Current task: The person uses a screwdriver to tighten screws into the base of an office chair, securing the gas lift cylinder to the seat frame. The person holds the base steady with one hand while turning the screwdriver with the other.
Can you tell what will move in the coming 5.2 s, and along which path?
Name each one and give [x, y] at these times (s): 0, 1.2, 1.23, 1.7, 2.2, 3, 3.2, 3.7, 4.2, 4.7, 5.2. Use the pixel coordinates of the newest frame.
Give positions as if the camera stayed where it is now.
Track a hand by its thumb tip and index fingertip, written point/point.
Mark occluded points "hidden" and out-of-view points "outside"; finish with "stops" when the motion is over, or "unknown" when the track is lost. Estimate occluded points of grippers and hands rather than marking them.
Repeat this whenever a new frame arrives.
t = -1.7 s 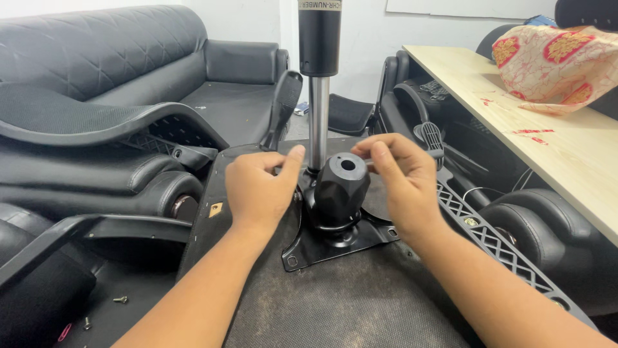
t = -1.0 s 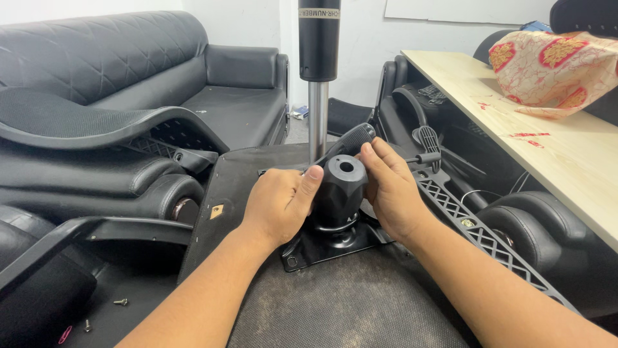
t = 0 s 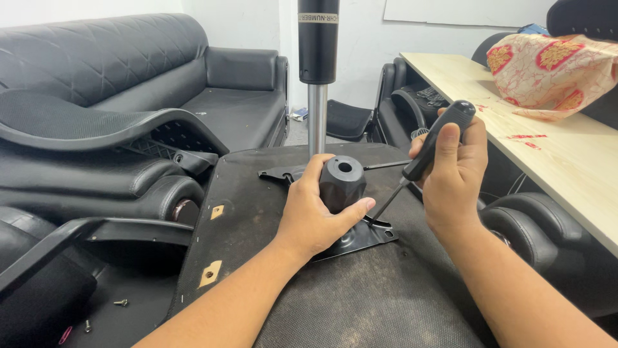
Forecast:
black-handled screwdriver: [428, 153] [405, 153] [406, 154] [417, 148] [427, 187] [429, 179] [429, 183] [429, 173] [428, 182] [430, 181] [438, 180]
black chair base mechanism with gas lift cylinder: [340, 181] [321, 166] stops
left hand: [371, 203]/[343, 167] [343, 191]/[323, 154] [344, 191]/[324, 154] [345, 192]/[323, 154] stops
right hand: [452, 127]/[441, 116] [399, 149]/[406, 134] [402, 148]/[409, 132] [405, 145]/[407, 136] [365, 192]/[359, 199] [361, 206]/[368, 207] [362, 202]/[369, 205] [367, 200]/[371, 200] [362, 206]/[367, 206] [363, 205]/[371, 208] [369, 198]/[377, 202]

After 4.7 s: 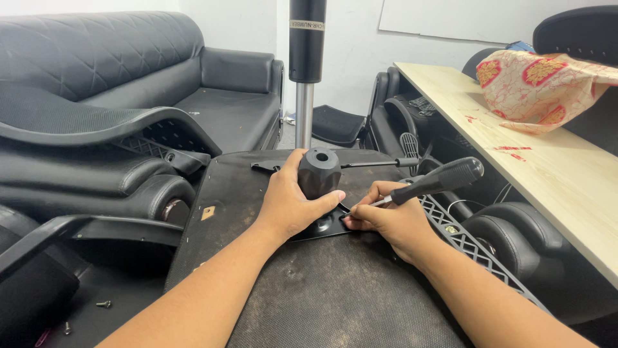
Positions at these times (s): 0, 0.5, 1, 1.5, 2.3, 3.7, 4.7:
black-handled screwdriver: [423, 186] [431, 185] [422, 158] [433, 153] [405, 166] [388, 150] [412, 155]
left hand: [341, 195]/[321, 159] [343, 196]/[320, 160] [338, 190]/[310, 209] [304, 165]/[291, 187] [311, 182]/[309, 161] [328, 205]/[310, 159] [326, 204]/[311, 163]
right hand: [357, 208]/[365, 211] [363, 201]/[371, 205] [375, 176]/[381, 203] [376, 181]/[385, 175] [368, 186]/[370, 190] [395, 182]/[397, 205] [390, 180]/[393, 211]

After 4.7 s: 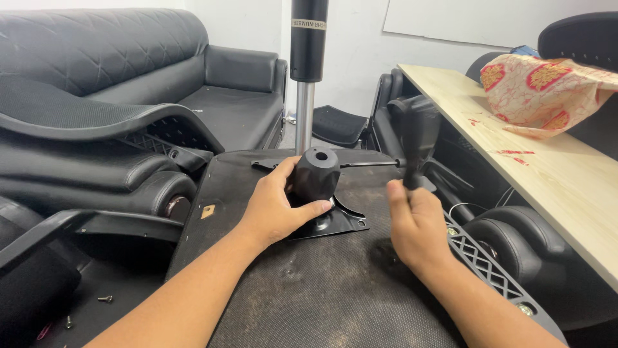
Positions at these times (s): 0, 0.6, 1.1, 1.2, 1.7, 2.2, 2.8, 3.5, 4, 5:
black-handled screwdriver: [414, 159] [381, 163] [395, 169] [399, 162] [403, 137] [375, 174] [392, 178] [381, 182] [397, 172] [360, 184]
right hand: [392, 184]/[394, 214] [384, 191]/[394, 223] [383, 197]/[398, 215] [387, 186]/[399, 208] [396, 146]/[382, 149] [379, 179]/[372, 165] [386, 168]/[369, 176] [368, 173]/[371, 185] [387, 165]/[387, 169] [350, 198]/[351, 187]

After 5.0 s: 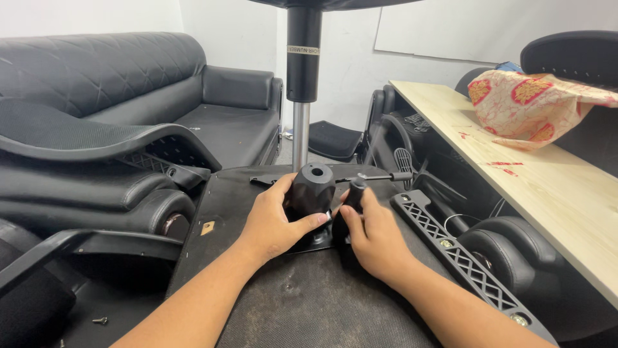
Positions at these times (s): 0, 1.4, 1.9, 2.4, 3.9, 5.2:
black-handled screwdriver: [353, 196] [351, 202] [351, 209] [365, 199] [369, 187] [381, 204]
black chair base mechanism with gas lift cylinder: [313, 185] [313, 181] [286, 184] [282, 184] [287, 180] [298, 178]
left hand: [324, 217]/[311, 180] [334, 204]/[324, 184] [301, 212]/[301, 186] [316, 195]/[286, 178] [309, 198]/[302, 183] [345, 216]/[351, 200]
right hand: [344, 210]/[345, 200] [347, 211]/[354, 202] [361, 223]/[361, 206] [363, 211]/[371, 194] [378, 186]/[388, 170] [402, 189]/[407, 191]

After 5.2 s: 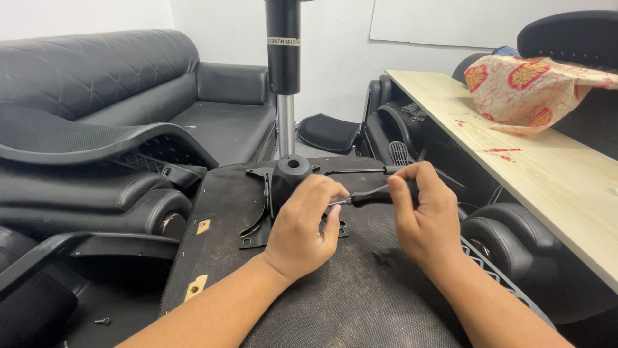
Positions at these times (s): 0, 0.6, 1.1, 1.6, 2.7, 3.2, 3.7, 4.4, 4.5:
black-handled screwdriver: [375, 195] [373, 188] [363, 191] [370, 200] [370, 198] [369, 197] [369, 199] [372, 207] [373, 200]
left hand: [338, 209]/[343, 192] [326, 195]/[322, 178] [304, 185]/[281, 155] [324, 206]/[285, 152] [322, 199]/[288, 163] [321, 196]/[290, 164] [325, 199]/[292, 163] [325, 190]/[293, 167] [325, 190]/[293, 165]
right hand: [396, 180]/[401, 182] [395, 179]/[386, 167] [369, 187]/[378, 171] [393, 196]/[394, 180] [397, 197]/[391, 187] [395, 194]/[386, 184] [395, 194]/[392, 189] [402, 189]/[401, 189] [410, 206]/[399, 192]

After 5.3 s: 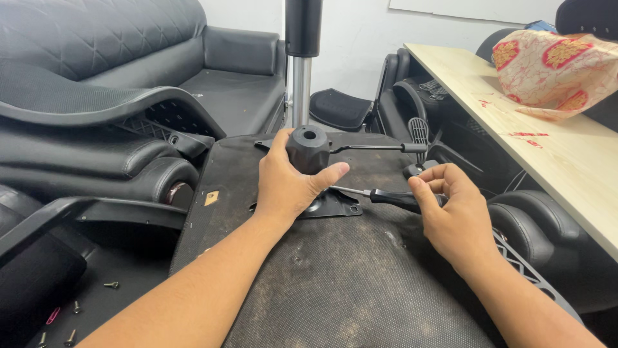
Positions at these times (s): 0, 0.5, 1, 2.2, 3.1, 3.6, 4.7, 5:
black-handled screwdriver: [390, 198] [390, 186] [379, 209] [356, 213] [358, 209] [364, 214] [377, 181] [379, 179]
left hand: [348, 169]/[311, 138] [343, 167]/[310, 142] [340, 167]/[310, 141] [340, 168]/[304, 135] [329, 170]/[316, 134] [333, 178]/[313, 137] [329, 179]/[309, 137] [337, 185]/[307, 133]
right hand: [416, 183]/[422, 185] [423, 182]/[428, 180] [390, 230]/[394, 199] [353, 237]/[361, 194] [354, 234]/[365, 201] [365, 238]/[370, 212] [404, 194]/[402, 154] [416, 194]/[417, 166]

